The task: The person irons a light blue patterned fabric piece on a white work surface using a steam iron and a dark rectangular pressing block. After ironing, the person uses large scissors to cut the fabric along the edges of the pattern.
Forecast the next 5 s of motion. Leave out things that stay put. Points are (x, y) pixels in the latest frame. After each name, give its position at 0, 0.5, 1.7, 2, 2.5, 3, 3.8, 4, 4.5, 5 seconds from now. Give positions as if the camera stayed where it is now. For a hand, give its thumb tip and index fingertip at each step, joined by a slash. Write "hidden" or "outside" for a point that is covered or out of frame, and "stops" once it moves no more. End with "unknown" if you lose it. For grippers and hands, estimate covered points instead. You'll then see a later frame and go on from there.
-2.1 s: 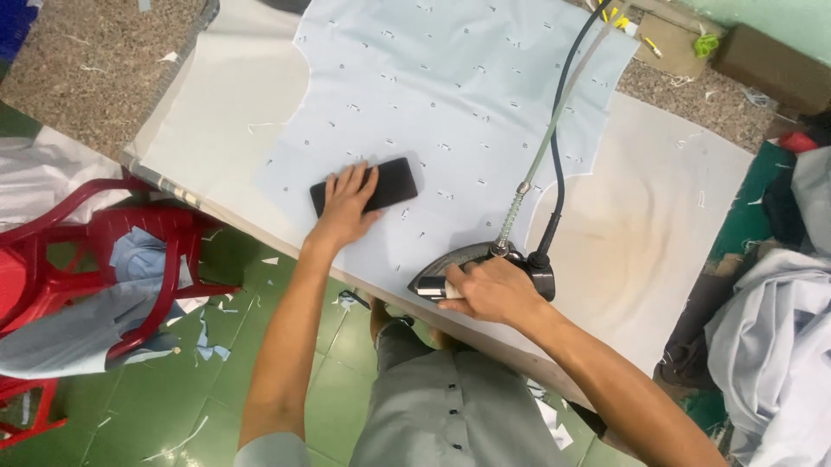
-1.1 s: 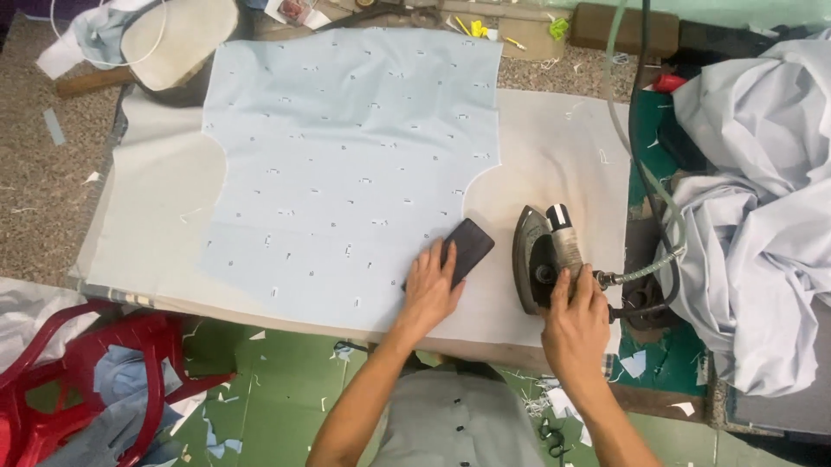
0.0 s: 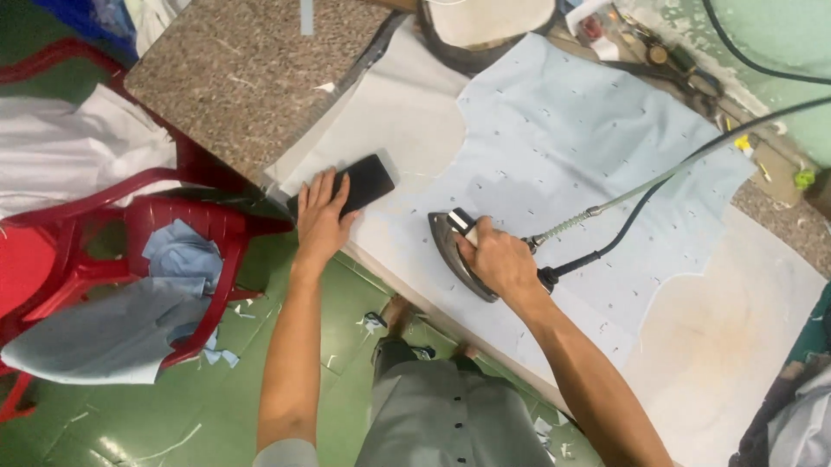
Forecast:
steam iron: (478, 257) (454, 273) (636, 379) (690, 391) (746, 392) (713, 385) (642, 281) (637, 267) (678, 301) (725, 374)
dark rectangular pressing block: (345, 189) (338, 190) (545, 288) (635, 333) (667, 358) (651, 322) (585, 199) (587, 198) (583, 197) (660, 312)
left hand: (355, 212)/(348, 176) (353, 216)/(342, 181) (528, 303)/(537, 272) (617, 359)/(607, 317) (631, 376)/(641, 339) (609, 342)/(628, 308) (555, 219)/(576, 195) (559, 223)/(577, 195) (554, 221)/(574, 191) (621, 324)/(653, 309)
right hand: (459, 241)/(480, 240) (423, 279)/(441, 264) (611, 405)/(615, 381) (695, 378)/(704, 368) (744, 428)/(762, 411) (725, 367)/(740, 366) (646, 259)/(656, 265) (643, 244)/(655, 254) (689, 281)/(704, 288) (738, 356)/(758, 355)

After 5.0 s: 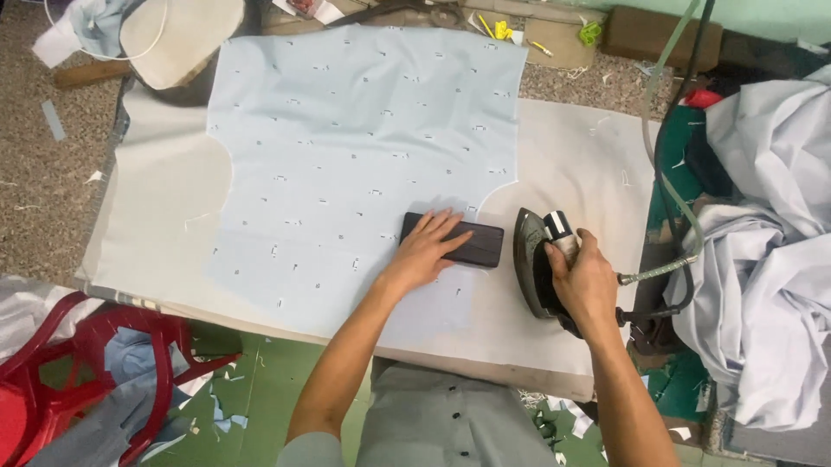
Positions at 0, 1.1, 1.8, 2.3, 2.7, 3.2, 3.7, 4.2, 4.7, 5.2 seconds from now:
steam iron: (551, 270) (396, 250) (421, 274) (419, 274) (417, 275) (418, 275) (424, 278) (430, 304) (433, 308) (542, 315)
dark rectangular pressing block: (453, 240) (271, 237) (279, 251) (229, 237) (234, 238) (234, 238) (234, 238) (232, 231) (294, 249) (425, 297)
left hand: (452, 262)/(473, 234) (292, 259)/(283, 217) (294, 272)/(290, 227) (271, 255)/(261, 228) (439, 346)/(435, 334) (468, 346)/(451, 326) (457, 363)/(447, 339) (268, 248)/(244, 210) (313, 272)/(310, 233) (429, 318)/(436, 285)
right hand: (548, 249)/(580, 235) (366, 263)/(384, 239) (386, 298)/(409, 275) (388, 296)/(410, 273) (385, 299)/(401, 271) (388, 304)/(398, 264) (391, 296)/(410, 274) (400, 331)/(417, 308) (404, 337)/(421, 315) (530, 298)/(562, 292)

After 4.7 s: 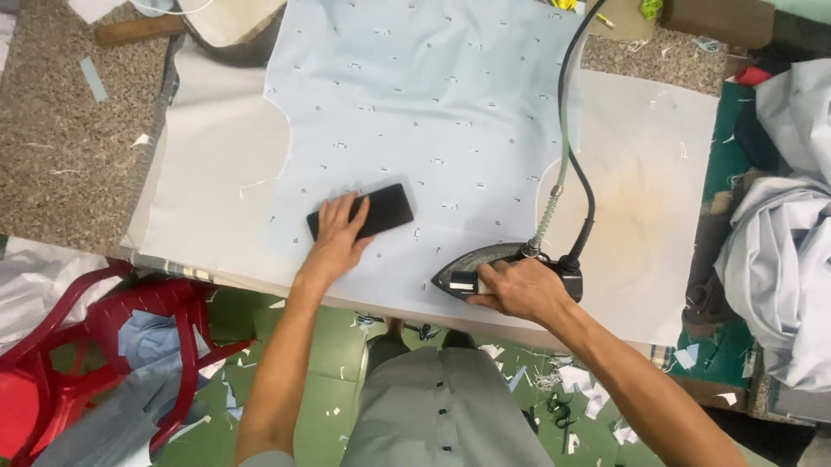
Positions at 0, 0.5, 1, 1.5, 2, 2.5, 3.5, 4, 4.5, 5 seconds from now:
steam iron: (504, 274) (620, 286) (647, 271) (544, 252) (227, 222) (260, 236) (612, 284) (658, 182) (629, 132) (629, 132)
dark rectangular pressing block: (362, 214) (497, 262) (528, 278) (348, 223) (179, 209) (171, 206) (518, 242) (498, 170) (413, 133) (415, 125)
light blue patterned fabric piece: (415, 149) (415, 149) (415, 149) (415, 149) (415, 149) (415, 149) (415, 149) (415, 149) (425, 148) (412, 174)
left hand: (371, 241)/(370, 201) (492, 287)/(499, 254) (518, 301)/(526, 269) (357, 243)/(356, 206) (219, 230)/(197, 196) (211, 229)/(187, 198) (522, 276)/(518, 235) (491, 199)/(498, 170) (421, 167)/(421, 144) (431, 161)/(428, 143)
right hand: (474, 303)/(491, 282) (595, 265)/(623, 261) (615, 302)/(647, 274) (526, 240)/(553, 221) (270, 219)/(283, 190) (277, 277)/(280, 248) (602, 283)/(612, 263) (612, 143)/(641, 118) (445, 18)/outside (428, 117)/(427, 117)

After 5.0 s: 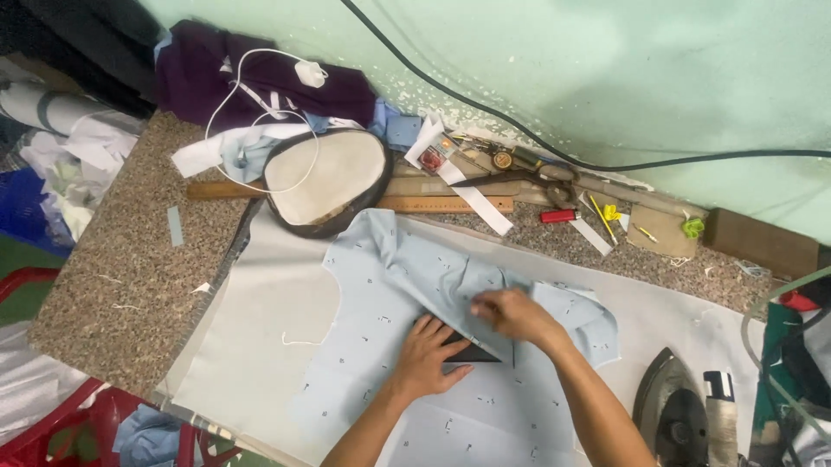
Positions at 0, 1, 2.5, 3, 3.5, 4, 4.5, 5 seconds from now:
steam iron: (683, 415) (675, 438) outside outside (517, 414) (380, 330) (366, 312) (511, 388)
dark rectangular pressing block: (464, 342) (508, 422) (511, 454) (439, 405) (310, 399) (293, 399) (297, 403) (388, 415)
left hand: (473, 366)/(471, 341) (497, 443)/(518, 420) outside/(520, 452) (441, 423)/(450, 393) (330, 410)/(321, 387) (322, 418)/(307, 394) (324, 420)/(311, 397) (385, 432)/(399, 401)
right hand: (473, 311)/(471, 304) (671, 408)/(701, 406) outside outside (501, 420)/(524, 395) (326, 346)/(356, 322) (314, 327)/(341, 309) (495, 397)/(518, 388)

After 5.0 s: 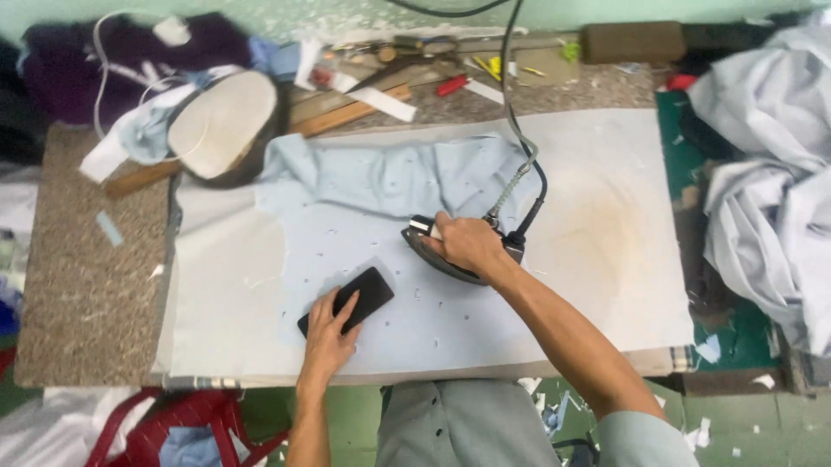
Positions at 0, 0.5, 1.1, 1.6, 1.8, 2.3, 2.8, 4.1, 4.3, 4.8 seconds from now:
steam iron: (457, 252) (583, 220) (582, 235) stops
dark rectangular pressing block: (348, 302) (497, 288) (508, 282) (479, 267) (456, 251) (435, 237) (430, 230) stops
large dark scissors: hidden hidden (685, 275) (711, 288) (709, 340) (463, 442) outside (378, 404) (378, 400) (378, 391)
left hand: (358, 323)/(358, 292) (502, 311)/(518, 283) (516, 307)/(527, 275) (483, 288)/(492, 259) (457, 274)/(465, 245) (432, 262)/(445, 234) (386, 363)/(403, 330) (380, 361)/(393, 357) stops
right hand: (425, 244)/(446, 234) (590, 210)/(618, 191) (693, 297)/(705, 285) (702, 311)/(733, 310) (684, 372)/(705, 370) outside/(431, 451) outside (344, 420)/(342, 412) (343, 411)/(341, 406) (346, 395)/(342, 395)

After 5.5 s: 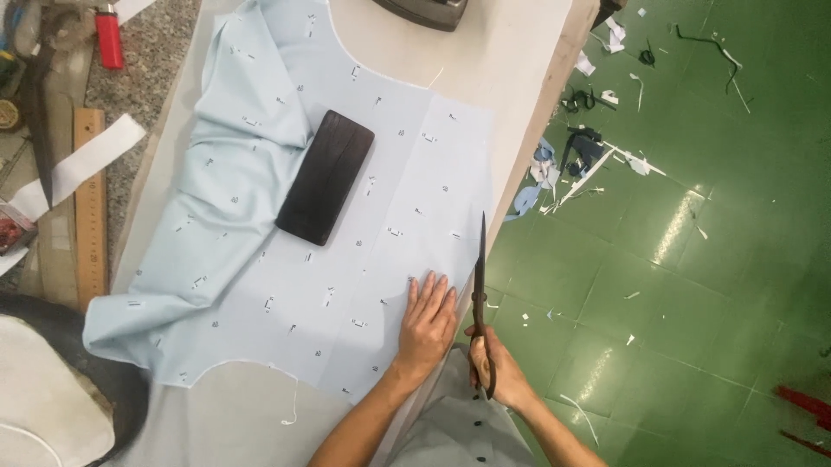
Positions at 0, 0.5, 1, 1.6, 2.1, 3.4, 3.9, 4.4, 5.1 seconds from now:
large dark scissors: (479, 300) (478, 289) (481, 280) (483, 267) (485, 238) (491, 202) (527, 205) (585, 196) (585, 147)
left hand: (452, 306)/(455, 291) (455, 307)/(455, 293) (454, 307)/(455, 291) (452, 308)/(456, 291) (451, 308)/(456, 292) (449, 306)/(457, 293) (463, 307)/(458, 293) (472, 269)/(460, 247) (491, 209)/(443, 204)
right hand: (474, 337)/(463, 337) (466, 325)/(465, 335) (476, 316)/(465, 320) (472, 302)/(465, 314) (472, 269)/(467, 283) (479, 230)/(476, 254) (515, 229)/(501, 243) (594, 235)/(582, 236) (629, 165)/(611, 166)

